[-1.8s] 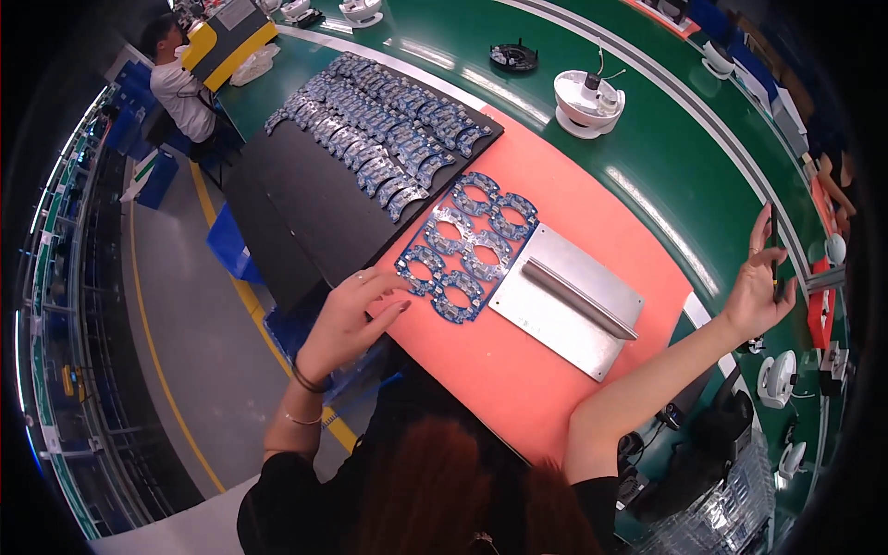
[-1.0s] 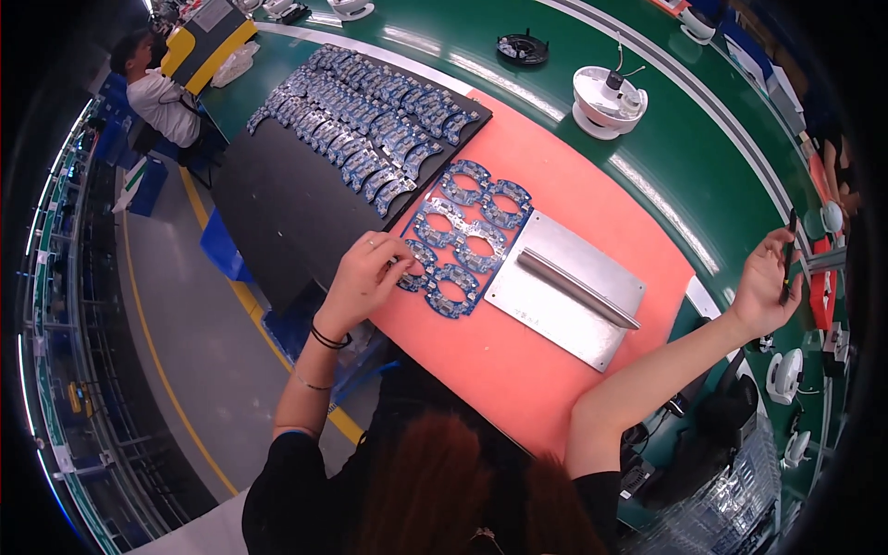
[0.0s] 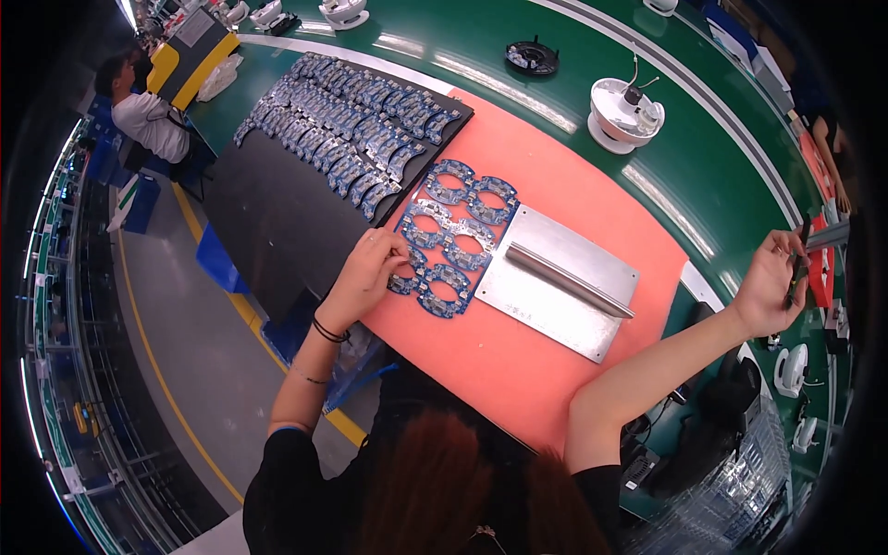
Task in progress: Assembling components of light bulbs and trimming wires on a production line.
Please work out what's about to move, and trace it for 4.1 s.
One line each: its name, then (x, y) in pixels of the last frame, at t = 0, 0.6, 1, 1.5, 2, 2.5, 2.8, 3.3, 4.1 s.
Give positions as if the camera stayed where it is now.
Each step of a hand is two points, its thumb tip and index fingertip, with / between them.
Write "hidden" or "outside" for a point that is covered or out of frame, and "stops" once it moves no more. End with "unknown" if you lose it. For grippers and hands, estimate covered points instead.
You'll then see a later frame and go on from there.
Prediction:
black and yellow cutting pliers: (799, 261) (802, 253) (804, 269) (803, 264) (802, 257) (801, 253) (802, 251) (802, 260) (823, 256)
left hand: (398, 255)/(399, 251) (358, 353)/(353, 335) (390, 256)/(388, 253) (388, 254)/(382, 252) (381, 257)/(377, 250) (389, 277)/(393, 272) (347, 309)/(348, 298) (379, 270)/(378, 263) (377, 268)/(378, 261)
right hand: (805, 286)/(810, 260) (805, 283)/(812, 236) (806, 296)/(816, 250) (806, 297)/(813, 267) (807, 291)/(813, 252) (806, 284)/(811, 224) (805, 283)/(809, 223) (806, 296)/(813, 229) (850, 263)/(850, 239)

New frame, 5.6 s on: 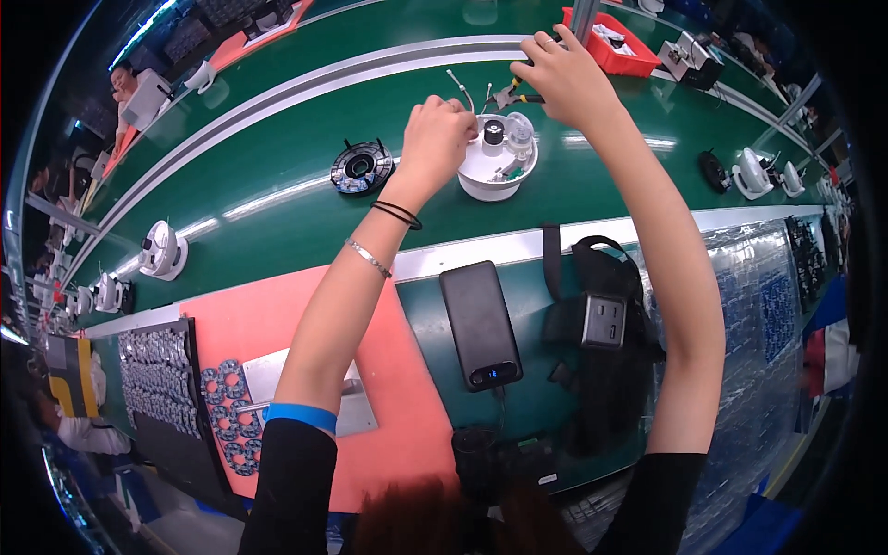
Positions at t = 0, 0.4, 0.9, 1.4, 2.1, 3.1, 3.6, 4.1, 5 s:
black and yellow cutting pliers: (520, 94) (508, 113) (530, 87) (193, 151) (89, 351) (231, 247) (224, 256) (232, 255) (223, 291)
left hand: (467, 134)/(469, 128) (476, 123)/(475, 117) (495, 115)/(492, 110) outside/(381, 544) unknown
right hand: (542, 85)/(522, 65) (539, 101)/(515, 88) (555, 78)/(555, 73) (226, 130)/(179, 114) (97, 341)/(65, 343) (234, 267)/(218, 238) (223, 269)/(216, 243) (235, 269)/(225, 241) (203, 297)/(195, 265)

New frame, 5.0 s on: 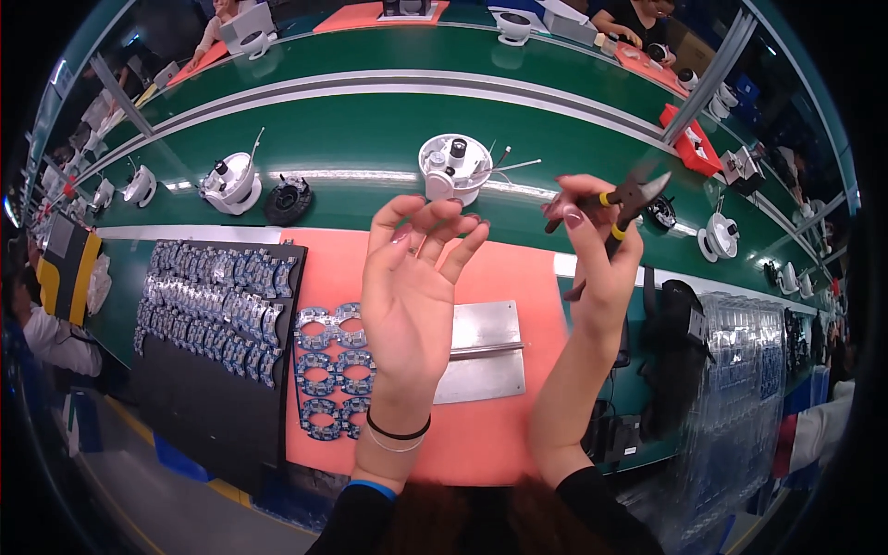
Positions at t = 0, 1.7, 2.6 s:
black and yellow cutting pliers: (620, 211) (601, 242) (509, 263)
left hand: (392, 238)/(410, 197) (479, 296)/(455, 195) (586, 233)/(563, 159)
right hand: (562, 208)/(560, 181) (552, 248)/(552, 243) (529, 270)/(551, 225)

